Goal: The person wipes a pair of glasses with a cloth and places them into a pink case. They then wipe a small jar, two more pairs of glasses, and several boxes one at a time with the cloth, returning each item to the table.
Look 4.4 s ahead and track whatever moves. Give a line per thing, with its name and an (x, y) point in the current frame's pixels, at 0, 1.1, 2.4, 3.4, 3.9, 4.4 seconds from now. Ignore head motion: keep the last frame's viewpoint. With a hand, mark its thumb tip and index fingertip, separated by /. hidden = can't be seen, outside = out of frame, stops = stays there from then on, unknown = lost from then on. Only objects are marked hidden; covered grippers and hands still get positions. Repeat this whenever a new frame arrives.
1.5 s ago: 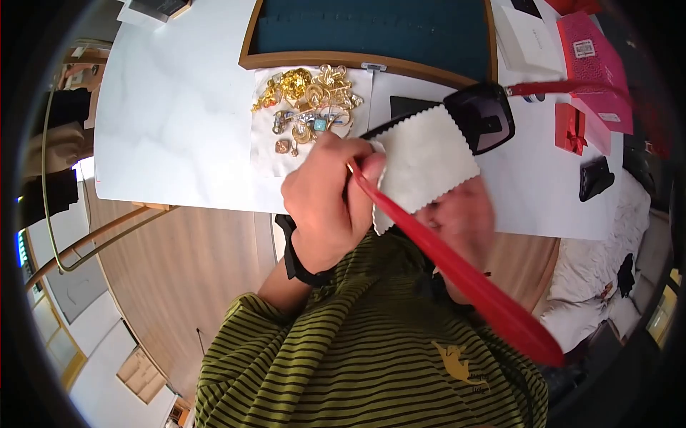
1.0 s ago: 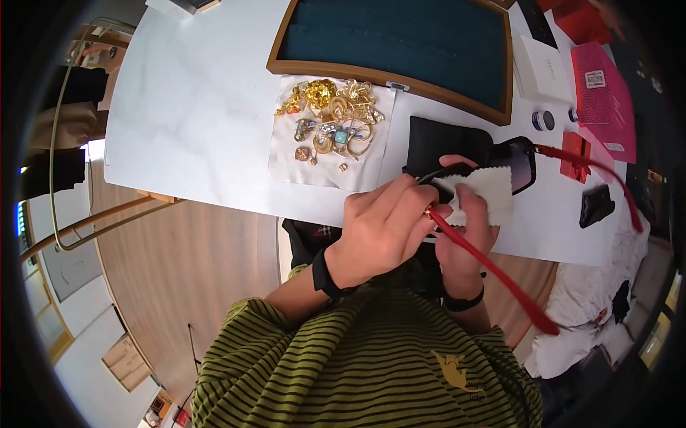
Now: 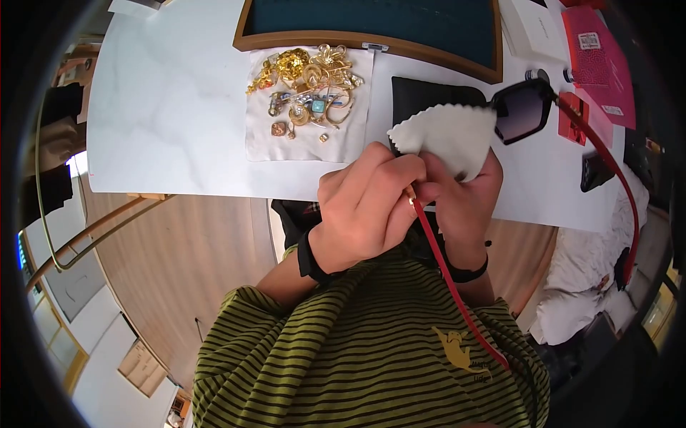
black sunglasses with red arms: (488, 112) (472, 122) (459, 90) (428, 75) (429, 75) (454, 77)
small white cleaning cloth: (448, 137) (445, 157) (434, 122) (454, 148) (434, 164) hidden
left hand: (415, 185)/(415, 165) (413, 179)/(406, 164) (379, 128)/(379, 126) (350, 124)/(354, 120) (350, 122)/(354, 122) (376, 146)/(368, 146)
right hand: (415, 160)/(433, 128) (438, 162)/(432, 129) (427, 145)/(420, 137) (502, 150)/(445, 154) (437, 147)/(399, 168) (438, 153)/(431, 145)

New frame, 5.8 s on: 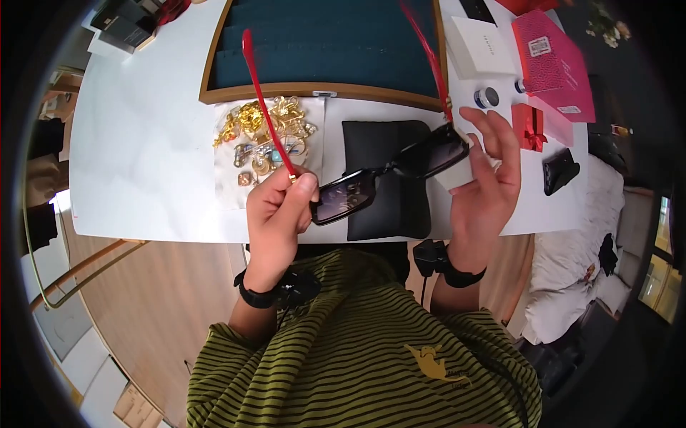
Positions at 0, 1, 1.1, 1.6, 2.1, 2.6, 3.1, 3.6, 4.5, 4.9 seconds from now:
black sunglasses with red arms: (386, 171) (421, 213) (417, 210) (387, 203) (408, 236) (473, 208) (443, 179) (431, 173) (445, 237) (441, 188)
small white cleaning cloth: (459, 171) (452, 189) (448, 187) (408, 237) (424, 233) (438, 230) (450, 227) (449, 215) (454, 284) (459, 218)
left hand: (305, 176)/(314, 192) (336, 185)/(350, 219) (337, 182)/(351, 217) (363, 206)/(383, 210) (401, 248)/(411, 241) (370, 214)/(371, 210) (354, 193)/(344, 165) (364, 199)/(346, 159) (364, 190)/(337, 140) (358, 189)/(335, 138)
right hand: (480, 145)/(487, 108) (416, 233)/(426, 162) (419, 232)/(424, 162) (381, 217)/(386, 186) (405, 254)/(399, 199) (489, 228)/(457, 195) (441, 185)/(449, 172) (428, 176)/(439, 172) (443, 259)/(421, 231) (438, 185)/(443, 169)

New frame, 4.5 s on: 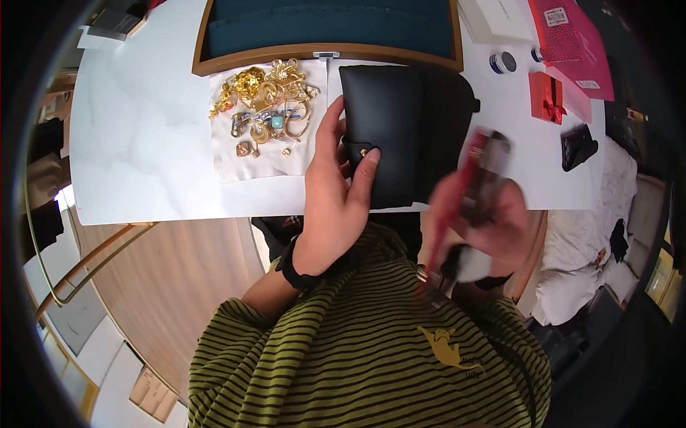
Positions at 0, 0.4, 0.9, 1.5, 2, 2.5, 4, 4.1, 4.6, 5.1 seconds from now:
black sunglasses with red arms: (463, 209) (457, 154) (452, 129) hidden hidden hidden hidden hidden hidden hidden
small white cleaning cloth: (472, 263) (477, 188) (456, 187) (446, 187) (465, 196) (483, 205) (443, 183) (441, 183) (442, 184) (454, 177)
black leather glasses case: (391, 134) (389, 131) (406, 140) (412, 139) (401, 145) (390, 154) (397, 151) stops
left hand: (371, 155)/(339, 101) (363, 154)/(337, 99) (377, 159)/(356, 102) (374, 147)/(363, 103) (364, 145)/(371, 114) (361, 146)/(373, 112) (388, 182)/(379, 109) (388, 182)/(378, 109) (386, 185)/(381, 116) (383, 180)/(374, 113)
right hand: (460, 233)/(436, 201) (453, 150)/(459, 133) (425, 169)/(438, 142) (420, 175)/(425, 149) (509, 139)/(512, 131) (491, 174)/(486, 134) (409, 180)/(415, 166) (407, 181)/(412, 166) (407, 180)/(413, 162) (411, 172)/(437, 157)

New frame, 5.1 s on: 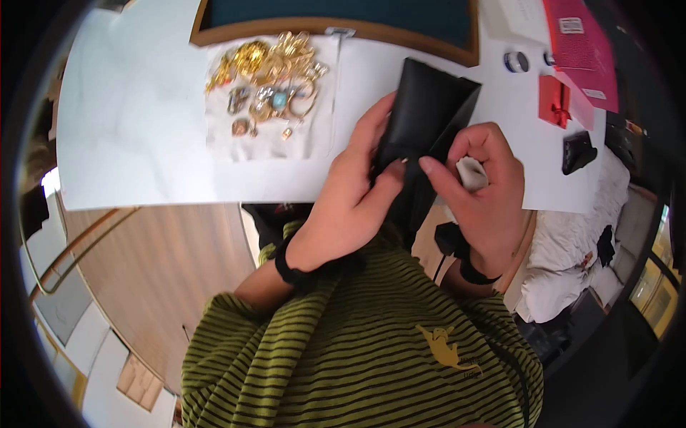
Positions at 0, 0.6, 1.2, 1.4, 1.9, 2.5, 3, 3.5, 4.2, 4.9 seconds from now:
small white cleaning cloth: (472, 173) (477, 183) hidden hidden hidden hidden hidden hidden hidden (436, 194)
black leather glasses case: (420, 141) (434, 147) (633, 68) (597, 11) (548, 7) (542, 8) stops
left hand: (397, 170)/(392, 97) (414, 201)/(404, 104) (380, 187)/(385, 186) (383, 189)/(386, 189) (388, 189)/(387, 187) (388, 190)/(388, 187) (386, 188)/(388, 185) (383, 187)/(386, 186) (386, 186)/(388, 186) (271, 155)/(274, 151)
right hand: (427, 164)/(456, 151) (430, 187)/(438, 142) (638, 79)/(626, 66) (593, 11)/(605, 19) (542, 4)/(558, 11) outside outside outside (559, 57)/(564, 51) (423, 177)/(425, 178)

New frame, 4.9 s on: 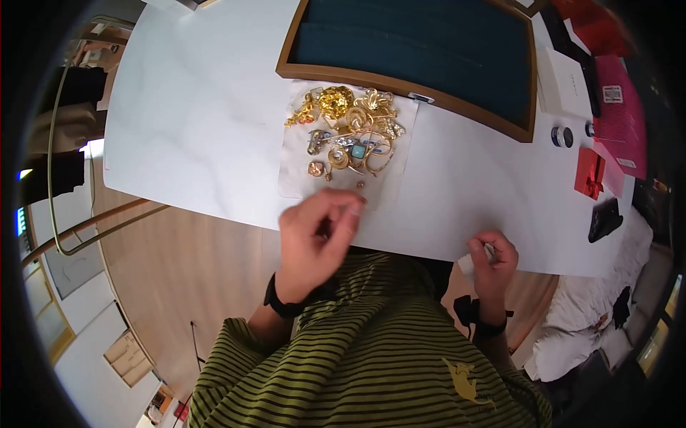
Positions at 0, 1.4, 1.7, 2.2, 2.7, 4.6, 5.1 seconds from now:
small white cleaning cloth: (479, 258) (473, 256) (473, 256) (472, 294) (470, 265) hidden hidden
tall glossy black box: hidden outside outside (361, 233) (401, 252) hidden hidden
right hand: (471, 242)/(472, 243) (477, 237)/(477, 240) (477, 238)/(477, 241) (455, 321)/(486, 231) (432, 282)/(449, 240) unknown

